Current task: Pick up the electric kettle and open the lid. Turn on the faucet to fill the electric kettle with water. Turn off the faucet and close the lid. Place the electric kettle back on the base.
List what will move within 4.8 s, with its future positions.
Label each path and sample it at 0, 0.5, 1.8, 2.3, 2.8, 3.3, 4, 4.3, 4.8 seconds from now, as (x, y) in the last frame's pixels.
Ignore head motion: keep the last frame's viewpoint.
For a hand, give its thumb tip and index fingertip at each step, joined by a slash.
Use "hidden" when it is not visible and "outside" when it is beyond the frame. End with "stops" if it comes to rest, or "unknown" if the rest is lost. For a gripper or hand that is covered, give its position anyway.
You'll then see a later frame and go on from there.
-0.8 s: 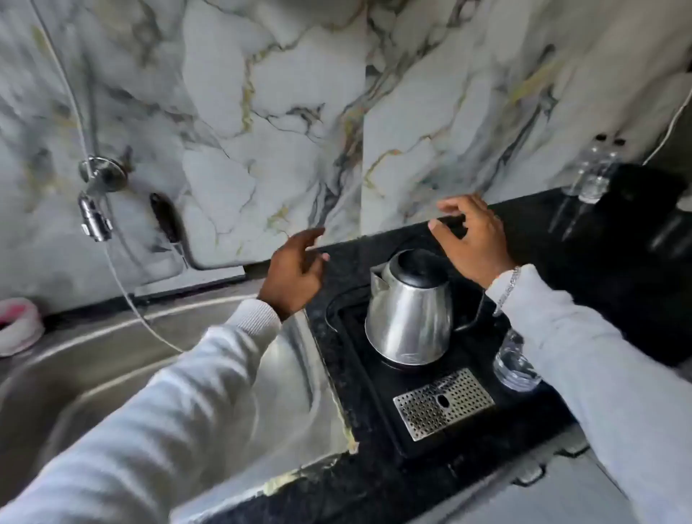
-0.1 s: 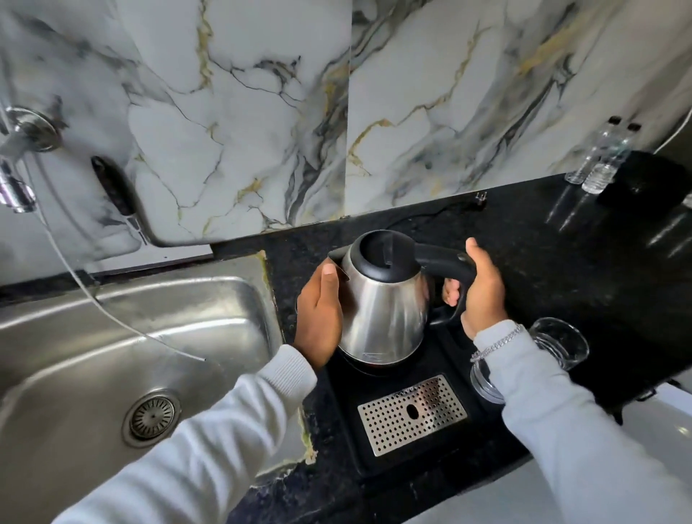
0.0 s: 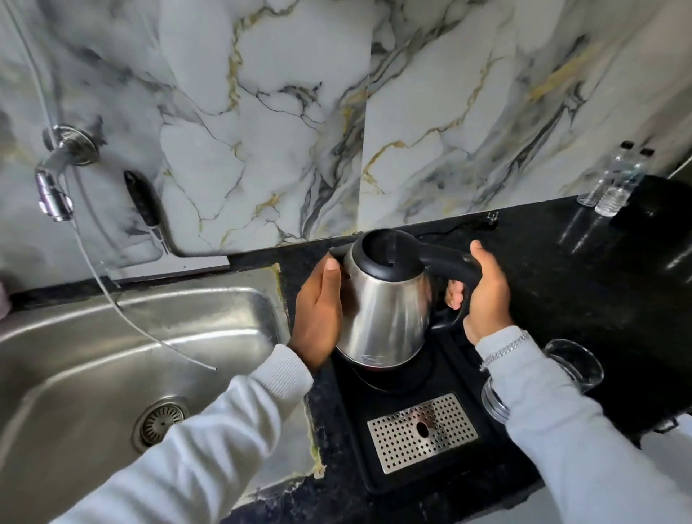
stainless steel electric kettle: (386, 301) (241, 312) (103, 294) (90, 294) (89, 294) (113, 293) (124, 324) (193, 315) (377, 316)
left hand: (336, 260)/(359, 256) (233, 278)/(216, 259) (42, 207)/(57, 206) (49, 207)/(59, 202) (69, 194)/(54, 207) (71, 229)/(59, 198) (28, 305)/outside (104, 293)/(140, 289) (317, 281)/(340, 284)
right hand: (469, 242)/(456, 277) (311, 247)/(308, 273) (177, 240)/(173, 269) (162, 238)/(157, 265) (153, 236)/(153, 263) (193, 236)/(193, 264) (207, 238)/(206, 266) (278, 232)/(274, 260) (450, 255)/(445, 276)

